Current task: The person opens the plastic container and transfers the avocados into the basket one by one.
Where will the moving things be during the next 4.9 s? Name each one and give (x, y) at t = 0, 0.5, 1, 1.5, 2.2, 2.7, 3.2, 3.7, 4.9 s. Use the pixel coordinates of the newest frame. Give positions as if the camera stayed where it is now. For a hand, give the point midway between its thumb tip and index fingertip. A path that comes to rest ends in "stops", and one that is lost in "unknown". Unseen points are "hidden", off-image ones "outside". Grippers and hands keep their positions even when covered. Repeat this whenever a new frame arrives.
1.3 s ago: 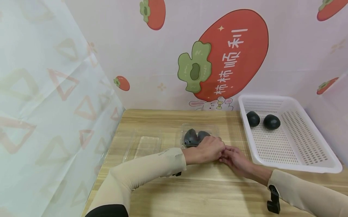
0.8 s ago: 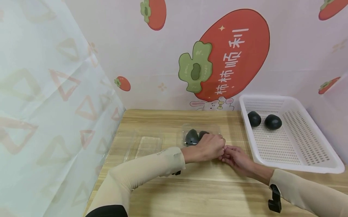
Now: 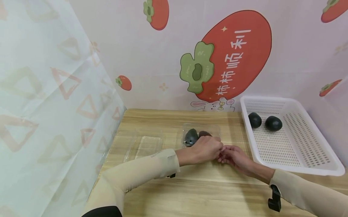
left hand: (219, 152) (208, 141) (184, 133) (180, 139) (181, 150) (182, 150) (184, 151) stops
right hand: (220, 153) (220, 155) (219, 146) (204, 145) (189, 147) (185, 148) stops

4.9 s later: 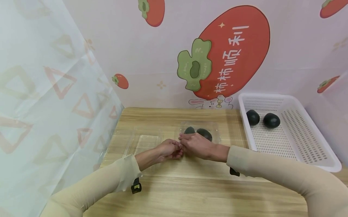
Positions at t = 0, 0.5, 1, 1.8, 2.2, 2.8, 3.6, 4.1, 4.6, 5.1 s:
clear plastic clamshell container: (199, 134) (199, 133) (199, 134) (199, 134) (198, 133) (198, 132) (199, 129) (198, 126) stops
left hand: (183, 150) (182, 150) (179, 143) (183, 137) (187, 136) stops
right hand: (181, 146) (181, 143) (188, 135) (202, 130) (206, 125) (206, 119) (206, 108) (204, 103) (202, 97) (205, 94)

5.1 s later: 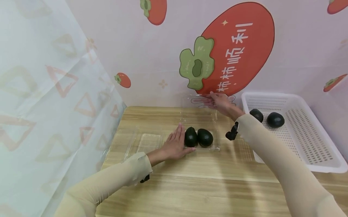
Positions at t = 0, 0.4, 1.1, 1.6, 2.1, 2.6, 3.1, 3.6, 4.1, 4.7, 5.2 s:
right hand: (208, 93) (209, 100) (210, 113) (211, 117) (211, 116) (214, 108) (212, 108) (207, 115) (205, 126) (204, 137) (203, 141)

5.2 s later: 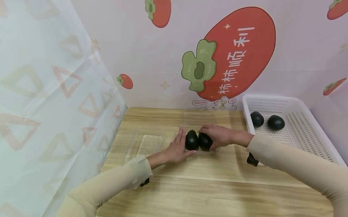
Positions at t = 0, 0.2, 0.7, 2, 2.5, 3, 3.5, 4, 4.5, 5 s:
dark green avocado: (206, 141) (205, 141) (205, 142) (204, 142) (204, 138) (206, 136) (211, 131) (218, 127) (227, 122) (237, 119)
right hand: (204, 143) (204, 143) (203, 144) (201, 145) (202, 142) (203, 140) (207, 135) (213, 132) (221, 127) (232, 124)

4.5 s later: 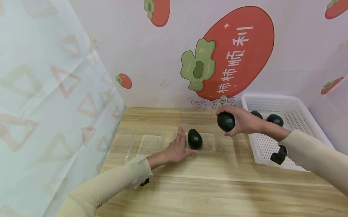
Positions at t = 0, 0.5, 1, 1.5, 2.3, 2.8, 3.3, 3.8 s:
dark green avocado: (226, 121) (237, 118) (248, 113) (261, 113) (267, 122) (267, 127) (268, 135) (267, 136)
right hand: (220, 126) (231, 123) (242, 118) (255, 117) (262, 128) (264, 133) (267, 141) (265, 143)

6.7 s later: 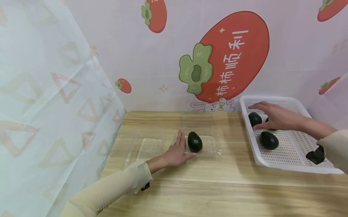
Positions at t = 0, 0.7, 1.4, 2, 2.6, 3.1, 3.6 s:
right hand: (252, 119) (238, 119) (226, 125) (216, 131) (208, 135) (201, 138) (197, 141)

